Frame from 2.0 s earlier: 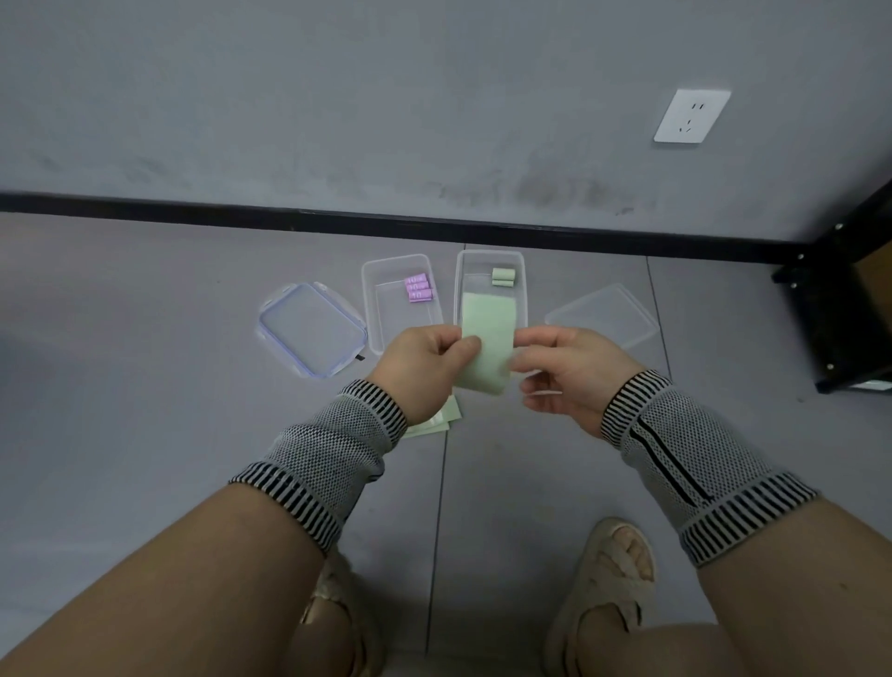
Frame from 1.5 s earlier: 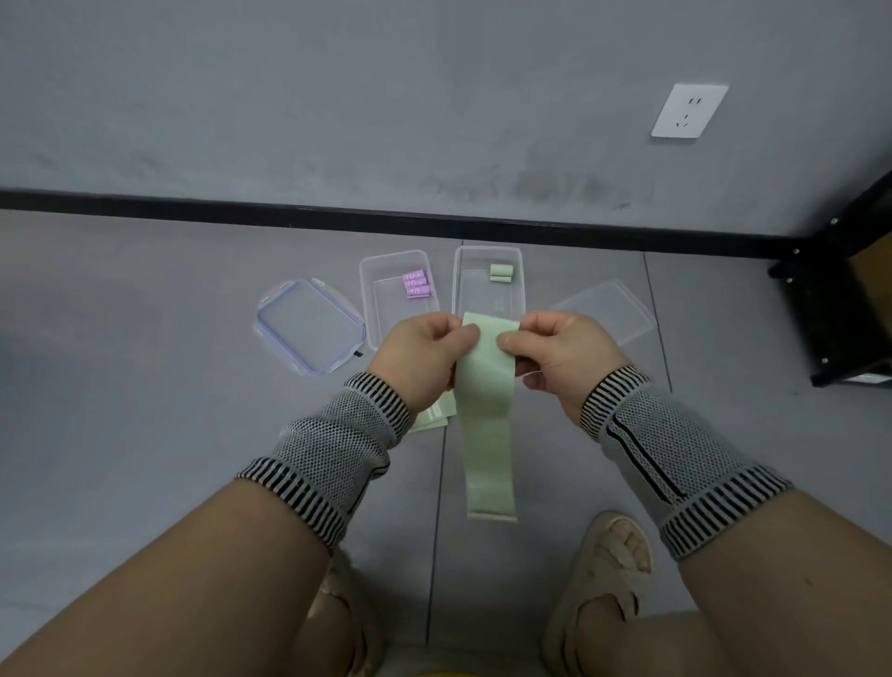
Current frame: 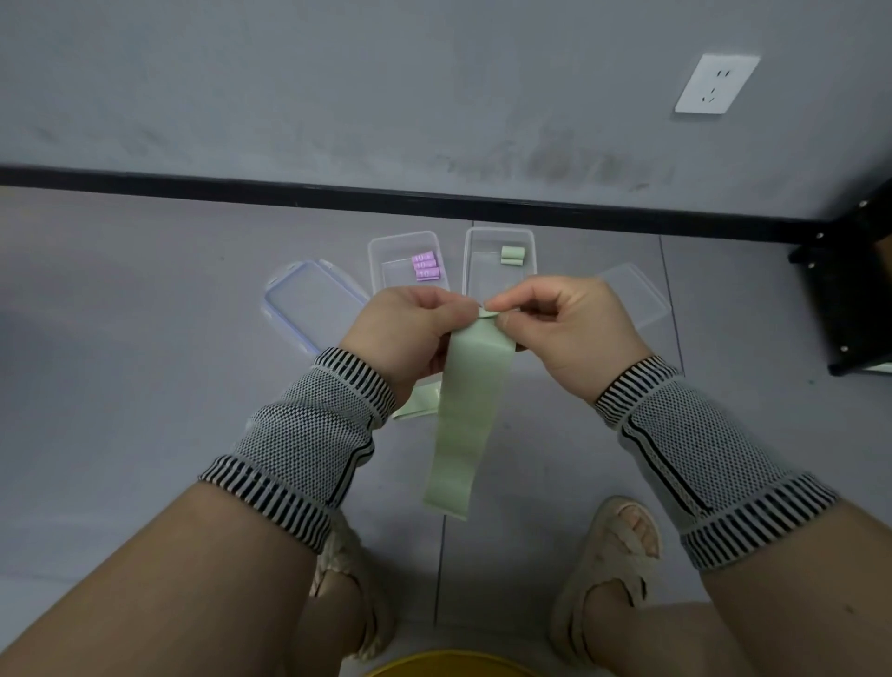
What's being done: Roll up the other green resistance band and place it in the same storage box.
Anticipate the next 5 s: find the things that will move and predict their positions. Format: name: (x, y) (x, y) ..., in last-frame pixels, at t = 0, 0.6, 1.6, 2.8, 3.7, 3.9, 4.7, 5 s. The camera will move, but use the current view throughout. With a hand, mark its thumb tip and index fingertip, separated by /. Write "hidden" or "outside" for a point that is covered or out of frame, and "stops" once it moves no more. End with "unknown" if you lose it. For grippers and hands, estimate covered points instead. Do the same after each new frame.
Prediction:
light green resistance band: (471, 391) (481, 358) (494, 356) (487, 355) (491, 362) (487, 370) (470, 367) (488, 367)
left hand: (476, 310)/(481, 316) (478, 315)/(483, 316) (479, 286)/(485, 307) (481, 299)/(483, 317) (493, 312)/(493, 312) (491, 316)/(491, 308) (481, 313)/(478, 314) (485, 319)/(485, 322)
right hand: (498, 314)/(485, 307) (501, 308)/(497, 306) (507, 285)/(517, 290) (504, 292)/(498, 303) (498, 316)/(503, 309) (499, 304)/(499, 306) (496, 310)/(494, 302) (509, 309)/(507, 310)

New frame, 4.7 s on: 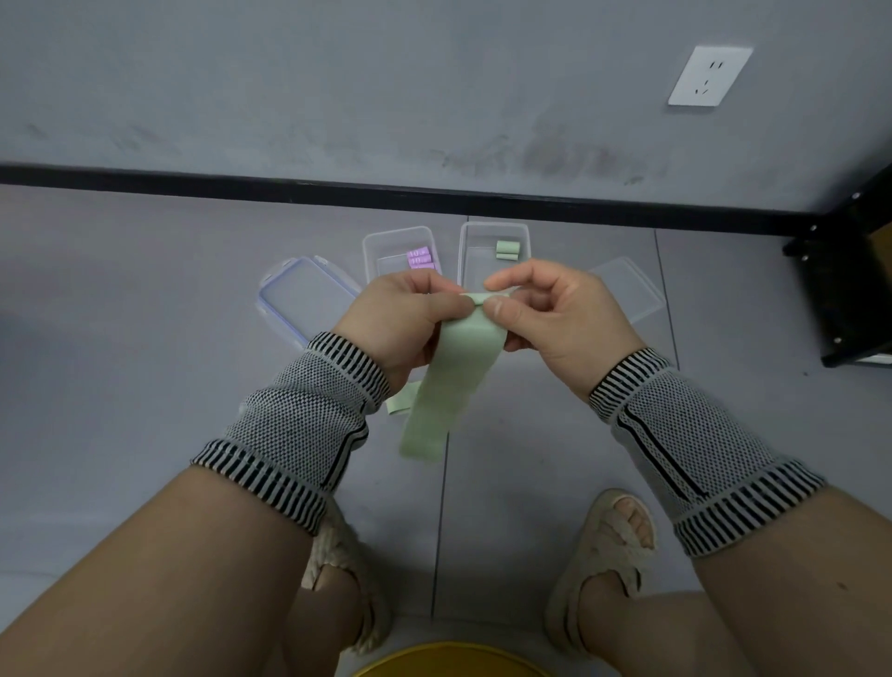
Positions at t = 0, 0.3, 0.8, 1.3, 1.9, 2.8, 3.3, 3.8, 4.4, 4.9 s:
light green resistance band: (461, 360) (479, 359) (475, 369) (481, 363) (496, 352) (492, 315) (485, 328) (506, 334) (495, 320) (498, 313)
left hand: (472, 306)/(469, 307) (476, 312)/(475, 315) (472, 318)/(468, 312) (483, 316)/(486, 314) (486, 308)/(474, 307) (480, 285)/(484, 271) (474, 278)/(482, 264) (487, 280)/(493, 278) (481, 288)/(488, 270) (480, 290)/(486, 300)
right hand: (487, 303)/(484, 295) (500, 301)/(498, 303) (483, 309)/(486, 311) (491, 317)/(497, 309) (503, 300)/(509, 290) (519, 282)/(518, 261) (509, 271)/(512, 258) (514, 282)/(516, 266) (510, 277)/(510, 273) (518, 276)/(526, 268)

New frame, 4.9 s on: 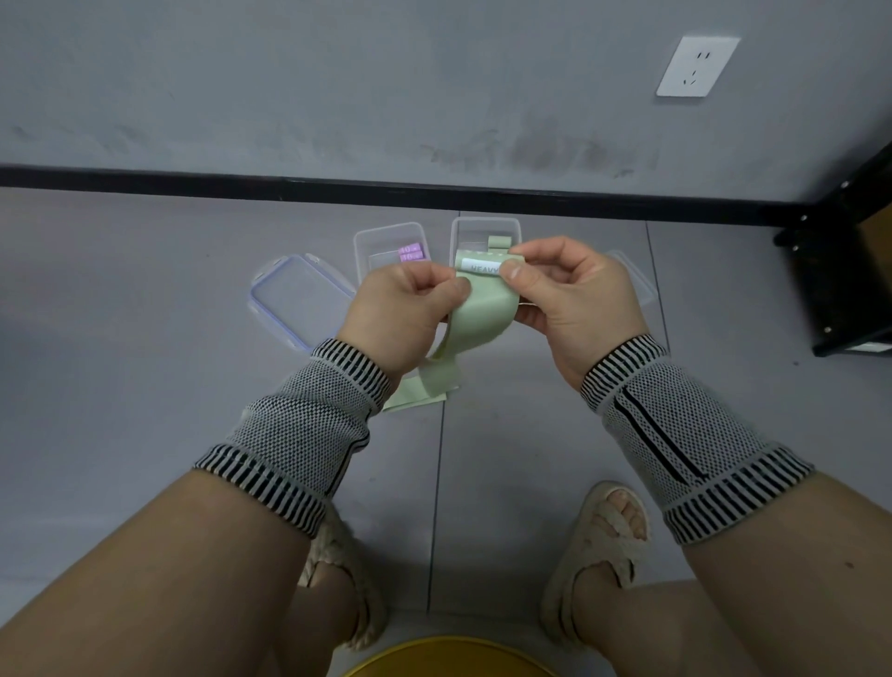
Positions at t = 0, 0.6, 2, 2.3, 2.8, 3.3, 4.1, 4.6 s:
light green resistance band: (482, 307) (476, 317) (491, 307) (481, 318) (500, 292) (487, 298) (474, 293) (483, 295)
left hand: (464, 284)/(469, 294) (454, 267)/(473, 278) (489, 299)/(474, 286) (478, 284)/(476, 306) (483, 300)/(470, 297) (468, 287)/(458, 275) (469, 277)/(460, 259) (467, 274)/(453, 251)
right hand: (501, 270)/(509, 261) (498, 283)/(499, 260) (503, 257)/(504, 259) (505, 255)/(507, 259) (539, 236)/(540, 246) (517, 256)/(520, 253) (491, 280)/(499, 261) (496, 263)/(496, 244)

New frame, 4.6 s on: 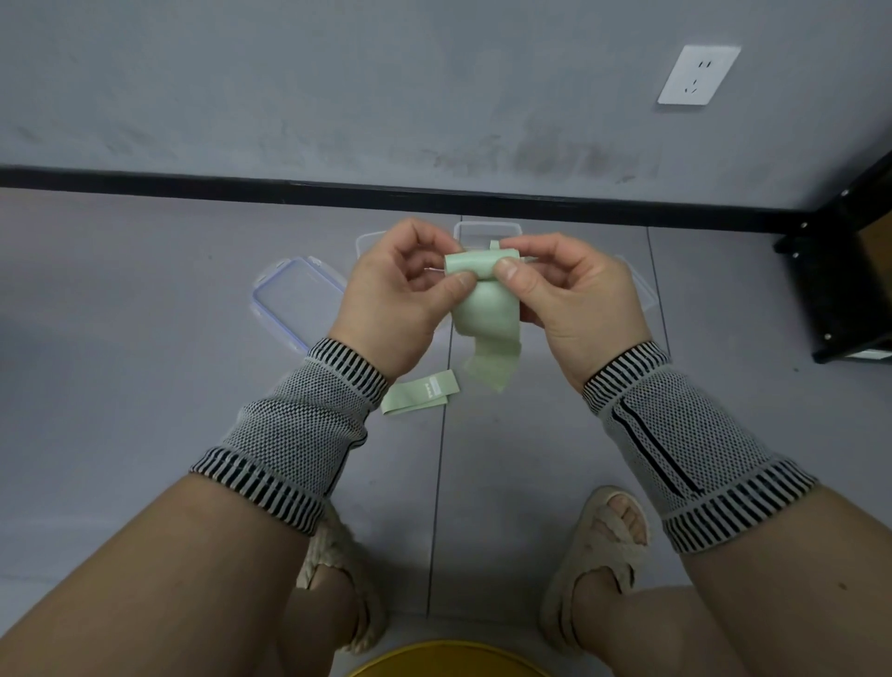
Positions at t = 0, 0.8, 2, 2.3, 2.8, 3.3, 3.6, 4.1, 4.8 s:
light green resistance band: (486, 300) (475, 294) (492, 304) (495, 291) (481, 308) (477, 320) (454, 290) (460, 292) (494, 284)
left hand: (471, 280)/(458, 257) (465, 277)/(463, 252) (496, 288)/(459, 286) (485, 276)/(465, 291) (470, 271)/(451, 285) (472, 264)/(479, 264) (437, 242)/(429, 254) (450, 275)/(435, 248) (463, 289)/(460, 274)
right hand: (499, 269)/(499, 251) (499, 272)/(501, 235) (526, 240)/(520, 257) (527, 237)/(519, 259) (504, 263)/(513, 262) (489, 283)/(503, 264) (500, 274)/(503, 254) (496, 275)/(493, 271) (524, 262)/(519, 266)

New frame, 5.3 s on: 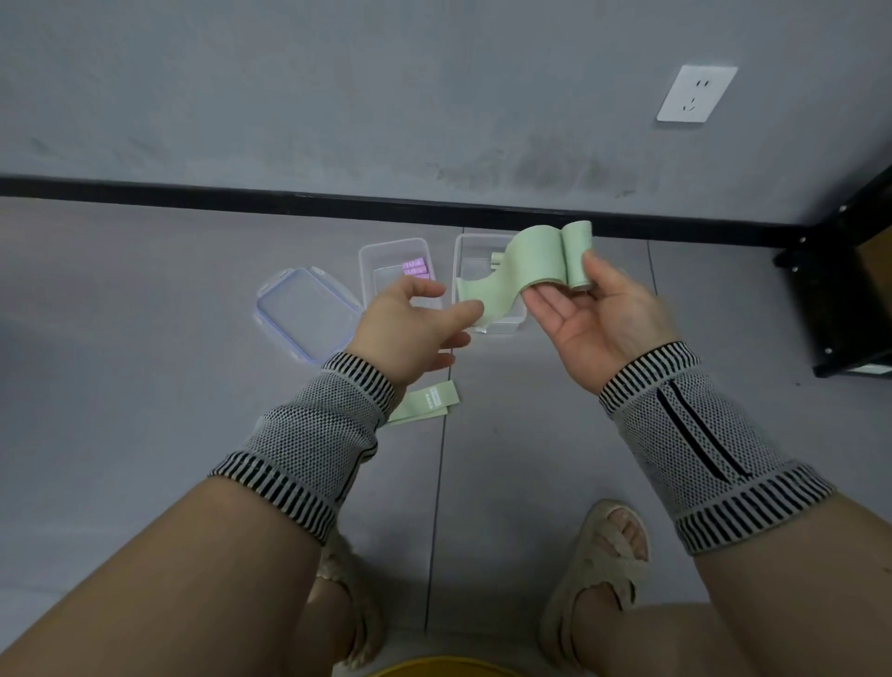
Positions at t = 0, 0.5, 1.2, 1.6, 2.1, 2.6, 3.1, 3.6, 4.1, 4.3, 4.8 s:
light green resistance band: (531, 260) (518, 266) (499, 284) (493, 317) (498, 315) (497, 293) (534, 265) (502, 288) (497, 295) (505, 289) (505, 284)
left hand: (478, 303)/(448, 290) (474, 313)/(449, 317) (440, 291)/(448, 252) (452, 352)/(503, 293) (458, 364)/(498, 290) (470, 303)/(447, 315) (455, 282)/(451, 266) (478, 297)/(496, 272) (461, 297)/(457, 309) (459, 310)/(452, 324) (460, 302)/(435, 254)
right hand: (573, 253)/(549, 254) (558, 250)/(533, 251) (554, 274)/(562, 276) (530, 286)/(534, 280) (529, 287)/(534, 275) (530, 276)/(537, 266) (541, 272)/(557, 255) (537, 267)/(546, 256) (533, 273)/(552, 255) (546, 268)/(564, 254) (537, 265)/(551, 248)

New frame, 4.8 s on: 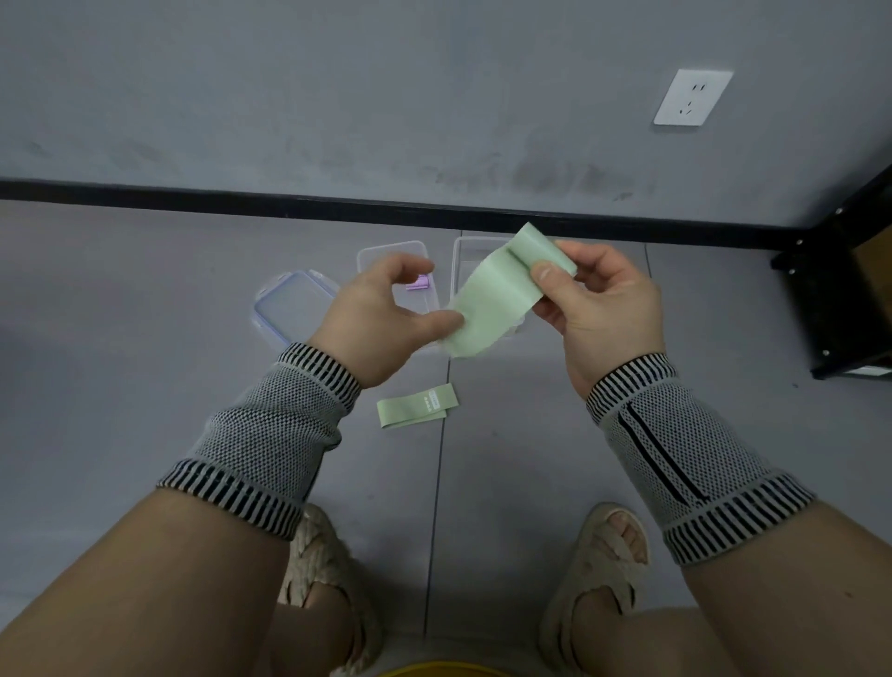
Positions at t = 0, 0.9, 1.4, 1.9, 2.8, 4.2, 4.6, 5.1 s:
light green resistance band: (503, 288) (473, 337) (470, 343) (464, 309) (477, 330) (479, 298) (480, 296) (489, 294)
left hand: (458, 306)/(433, 257) (474, 293)/(474, 303) (471, 290)/(475, 292) (461, 283)/(466, 261) (483, 308)/(477, 273) (479, 318)/(475, 310) (480, 320)/(482, 304) (480, 297)/(483, 313)
right hand: (535, 268)/(549, 251) (491, 294)/(500, 267) (475, 311)/(488, 261) (491, 295)/(492, 252) (491, 294)/(487, 272) (520, 259)/(511, 283) (518, 262)/(513, 282) (531, 254)/(519, 275)

